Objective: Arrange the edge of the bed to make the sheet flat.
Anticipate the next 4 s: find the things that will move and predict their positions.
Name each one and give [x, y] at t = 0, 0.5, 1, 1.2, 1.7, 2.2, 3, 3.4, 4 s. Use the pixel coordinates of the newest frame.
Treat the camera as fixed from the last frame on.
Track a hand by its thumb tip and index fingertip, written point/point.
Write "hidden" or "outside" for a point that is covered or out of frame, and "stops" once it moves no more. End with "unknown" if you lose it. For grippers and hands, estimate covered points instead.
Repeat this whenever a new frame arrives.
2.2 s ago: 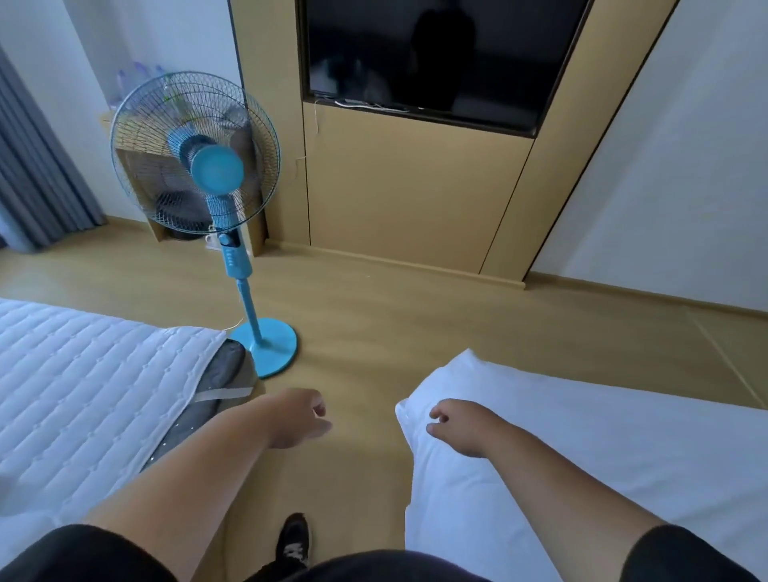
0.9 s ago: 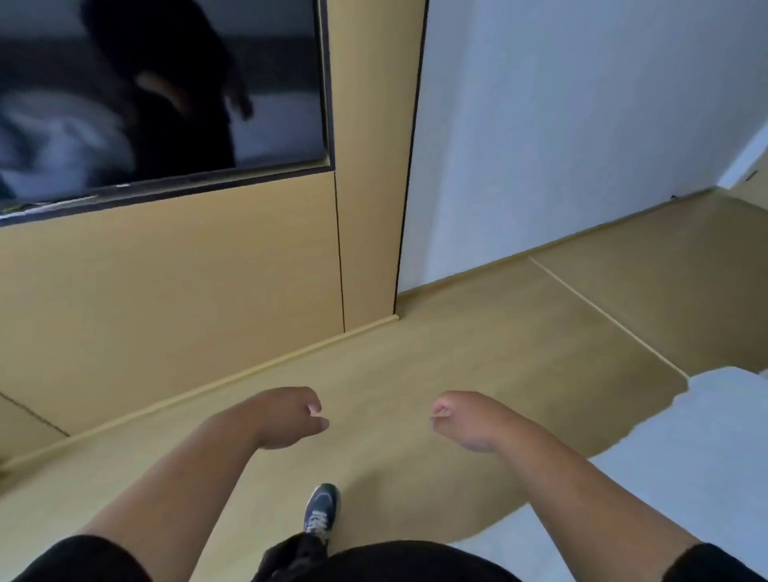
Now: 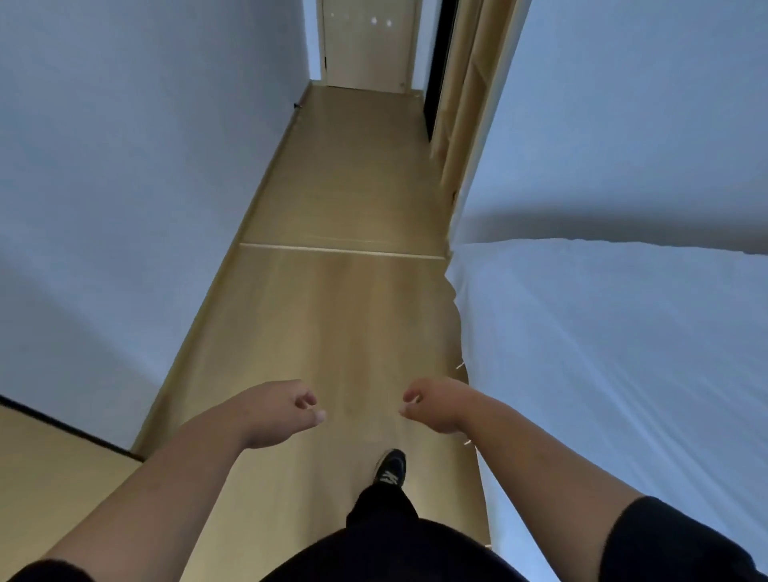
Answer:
left hand: [324, 411]/[318, 402] [342, 215]/[337, 219] [388, 148]/[386, 153] [426, 143]/[425, 149] [497, 120]/[494, 128] [558, 112]/[553, 119] [697, 143]/[691, 147] [753, 160]/[747, 164] outside
right hand: [401, 407]/[406, 397] [393, 217]/[395, 223] [425, 165]/[429, 174] [460, 168]/[463, 179] [526, 146]/[530, 160] [571, 134]/[580, 145] [717, 174]/[719, 187] outside outside

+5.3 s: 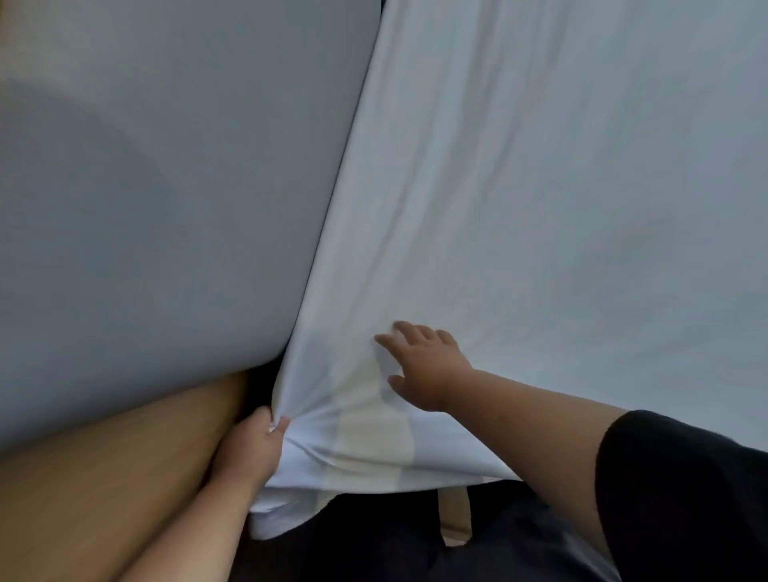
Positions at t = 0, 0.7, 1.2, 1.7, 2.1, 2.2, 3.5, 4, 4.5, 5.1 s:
white bed sheet: [540, 240] [631, 178] [547, 141] [500, 109] [544, 152] [569, 176] outside outside outside outside
left hand: [284, 418]/[269, 438] [536, 261]/[540, 235] [415, 145]/[404, 116] [350, 229]/[318, 232] [360, 243]/[326, 232] [390, 251]/[369, 224] [734, 487]/[758, 467] [706, 483]/[716, 456] [747, 479]/[734, 459] outside
right hand: [390, 373]/[380, 330] [582, 266]/[585, 233] [552, 172]/[565, 147] [342, 167]/[328, 142] [375, 219]/[357, 197] [411, 224]/[397, 200] outside outside [763, 491]/[734, 475] outside

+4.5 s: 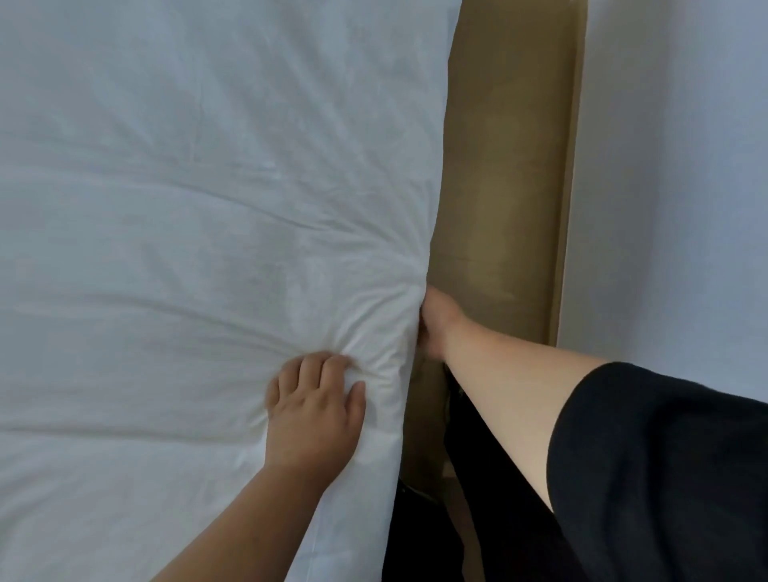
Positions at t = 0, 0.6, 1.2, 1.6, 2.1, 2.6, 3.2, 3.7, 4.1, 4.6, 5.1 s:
white bed sheet: [210, 252] [259, 183] [262, 212] [253, 282] [234, 362] [242, 391] [227, 245] outside outside outside outside
left hand: [355, 384]/[339, 368] [407, 313]/[390, 331] [398, 333]/[387, 332] [396, 326]/[391, 323] [374, 476]/[366, 408] [381, 447]/[378, 393] [391, 424]/[382, 394] [423, 165]/[403, 122] [426, 95]/[381, 25] [406, 100]/[377, 63] outside
right hand: [397, 278]/[387, 294] [419, 188]/[393, 207] [410, 336]/[392, 354] [361, 419]/[358, 405] [426, 403]/[427, 418] [403, 508]/[408, 534] [383, 254]/[385, 255] [470, 161]/[475, 176] [445, 74]/[436, 86] [444, 38]/[434, 53] outside

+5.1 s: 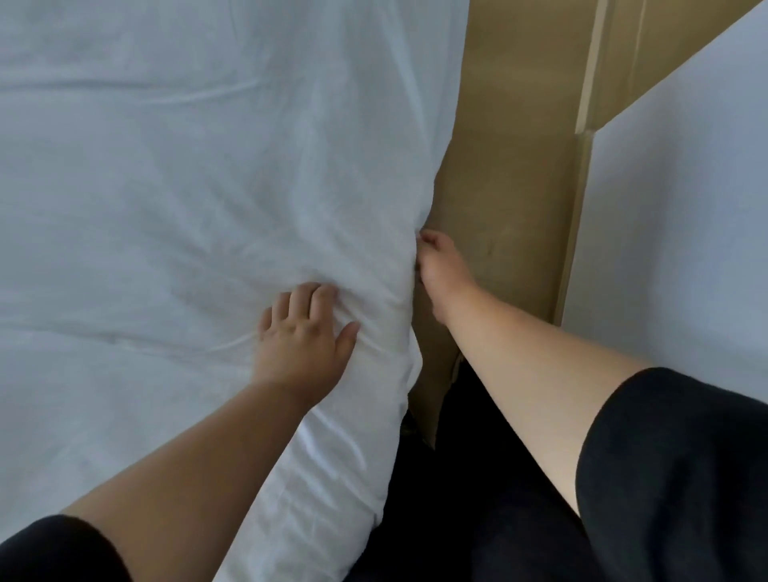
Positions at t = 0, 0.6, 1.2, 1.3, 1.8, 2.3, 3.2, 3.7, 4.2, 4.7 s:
white bed sheet: [216, 234] [296, 106] [213, 93] [201, 74] outside outside outside outside outside outside
left hand: [351, 325]/[326, 299] [391, 174]/[359, 161] [260, 159]/[207, 148] [250, 173]/[198, 157] [302, 89]/[249, 55] outside outside outside outside outside
right hand: [408, 231]/[410, 236] [458, 163]/[452, 181] [275, 132]/[259, 117] [344, 45]/[339, 28] [273, 7]/outside outside outside outside outside outside

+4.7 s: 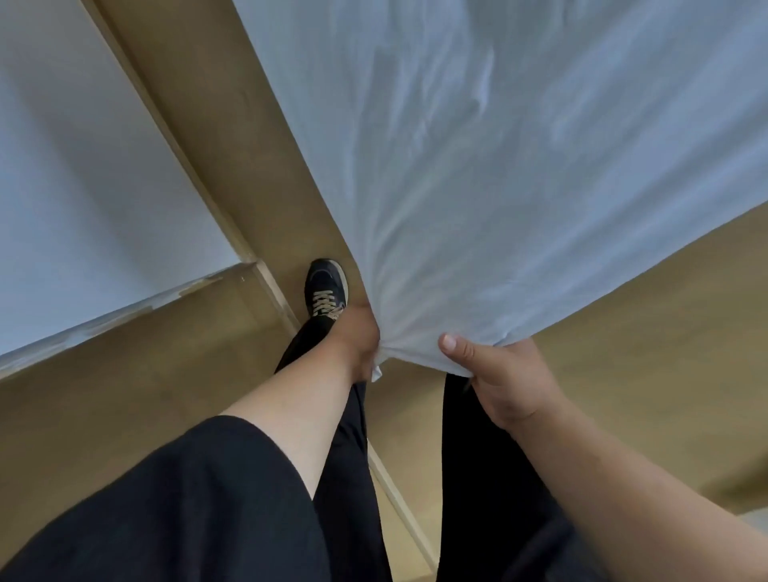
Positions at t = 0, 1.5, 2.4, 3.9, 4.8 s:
white bed sheet: [480, 156] outside outside hidden hidden
left hand: [394, 305]/[390, 313] [453, 194]/[430, 182] unknown
right hand: [442, 337]/[441, 294] [728, 255]/[716, 240] unknown

